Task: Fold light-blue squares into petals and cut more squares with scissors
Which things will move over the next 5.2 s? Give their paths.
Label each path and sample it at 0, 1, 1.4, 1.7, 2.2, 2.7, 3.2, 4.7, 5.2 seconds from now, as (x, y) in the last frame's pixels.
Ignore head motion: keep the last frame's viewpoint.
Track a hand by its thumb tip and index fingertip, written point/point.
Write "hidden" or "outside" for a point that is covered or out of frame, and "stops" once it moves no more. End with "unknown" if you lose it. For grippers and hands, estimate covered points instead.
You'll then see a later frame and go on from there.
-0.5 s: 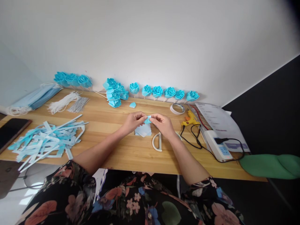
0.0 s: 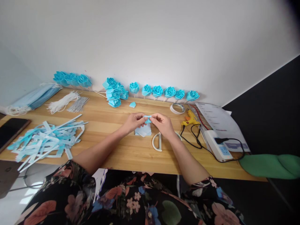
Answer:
right hand: (150, 118)/(150, 120) (150, 118)/(150, 120) (163, 110)/(162, 112) (160, 117)/(159, 120) (157, 124)/(156, 126) (163, 116)/(160, 116) (155, 123)/(151, 121) (152, 125)/(147, 122) (152, 123)/(151, 113)

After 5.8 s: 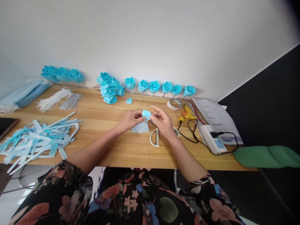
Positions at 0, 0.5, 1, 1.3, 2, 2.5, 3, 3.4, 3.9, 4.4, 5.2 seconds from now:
light-blue folded fabric square: (146, 114) (144, 114) (143, 112) (143, 112) (143, 112) (143, 111) (143, 112) (143, 111) (143, 111) (143, 111) (141, 119)
left hand: (148, 119)/(144, 120) (146, 114)/(141, 117) (144, 112)/(139, 115) (144, 111)/(139, 116) (144, 111)/(139, 116) (144, 111)/(139, 115) (144, 111)/(139, 115) (145, 111)/(140, 115) (144, 111)/(139, 115) (144, 111)/(139, 115) (144, 115)/(145, 116)
right hand: (151, 117)/(151, 107) (156, 115)/(153, 108) (155, 126)/(155, 125) (156, 122)/(155, 124) (157, 120)/(158, 125) (157, 124)/(155, 125) (156, 124)/(154, 125) (157, 122)/(156, 124) (159, 120)/(157, 122) (158, 116)/(156, 117) (155, 115)/(154, 116)

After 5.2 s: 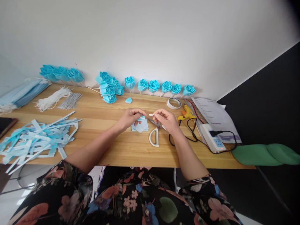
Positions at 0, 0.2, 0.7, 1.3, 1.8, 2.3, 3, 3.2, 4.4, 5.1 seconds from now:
light-blue folded fabric square: (141, 118) (141, 116) (139, 116) (137, 113) (138, 114) (138, 115) (141, 116) (144, 116) (145, 118) (144, 119)
small white tape strip: (151, 115) (150, 116) (148, 117) (144, 110) (145, 110) (145, 112) (148, 116) (151, 113) (145, 122) (144, 122)
left hand: (144, 114)/(145, 115) (148, 117)/(147, 117) (145, 118)/(144, 120) (144, 111)/(141, 113) (144, 111)/(141, 114) (145, 112)/(142, 115) (148, 117)/(147, 117) (146, 114)/(147, 113) (147, 116)/(148, 108) (148, 116)/(149, 109)
right hand: (154, 114)/(154, 116) (153, 115)/(152, 117) (152, 116)/(151, 118) (156, 118)/(154, 118) (153, 120)/(151, 122) (154, 115)/(151, 115) (150, 116)/(150, 118) (154, 113)/(153, 115) (149, 119)/(147, 120) (148, 120)/(145, 121)

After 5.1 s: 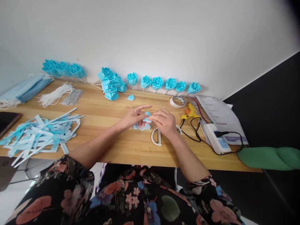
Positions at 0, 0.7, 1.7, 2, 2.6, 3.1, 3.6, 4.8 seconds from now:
light-blue folded fabric square: (147, 117) (147, 112) (150, 111) (149, 110) (145, 105) (146, 108) (149, 112) (149, 113)
small white tape strip: (147, 121) (148, 116) (148, 114) (149, 115) hidden hidden hidden hidden
left hand: (151, 114)/(151, 106) (151, 114)/(151, 103) (149, 110)/(149, 101) (150, 112)/(148, 113) (147, 107)/(141, 108) (148, 109)/(147, 108) (151, 114)/(151, 115) (150, 113)/(149, 117)
right hand: (151, 118)/(148, 119) (151, 116)/(149, 114) (151, 116)/(153, 119) (151, 116)/(152, 119) (155, 121)/(153, 120) (158, 113)/(156, 114) (157, 112)/(154, 112) (157, 110)/(155, 104)

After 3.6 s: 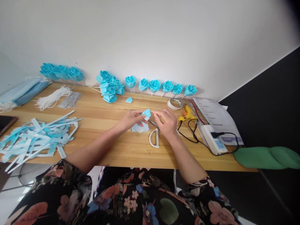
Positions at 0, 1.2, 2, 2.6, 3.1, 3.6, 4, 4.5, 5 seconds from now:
light-blue folded fabric square: (147, 114) (147, 115) (146, 116) (148, 115) (149, 116) (151, 115) (151, 118) stops
left hand: (149, 116)/(149, 117) (148, 115)/(147, 119) (148, 118)/(144, 121) (148, 116)/(144, 118) (147, 117)/(144, 120) (150, 119)/(145, 120) (149, 122)/(145, 124) stops
right hand: (155, 115)/(152, 114) (155, 113)/(153, 106) (153, 113)/(151, 107) (154, 113)/(152, 108) (152, 115)/(150, 108) (150, 117)/(149, 107) (148, 119)/(147, 111) (150, 117)/(149, 107) (151, 116)/(148, 109)

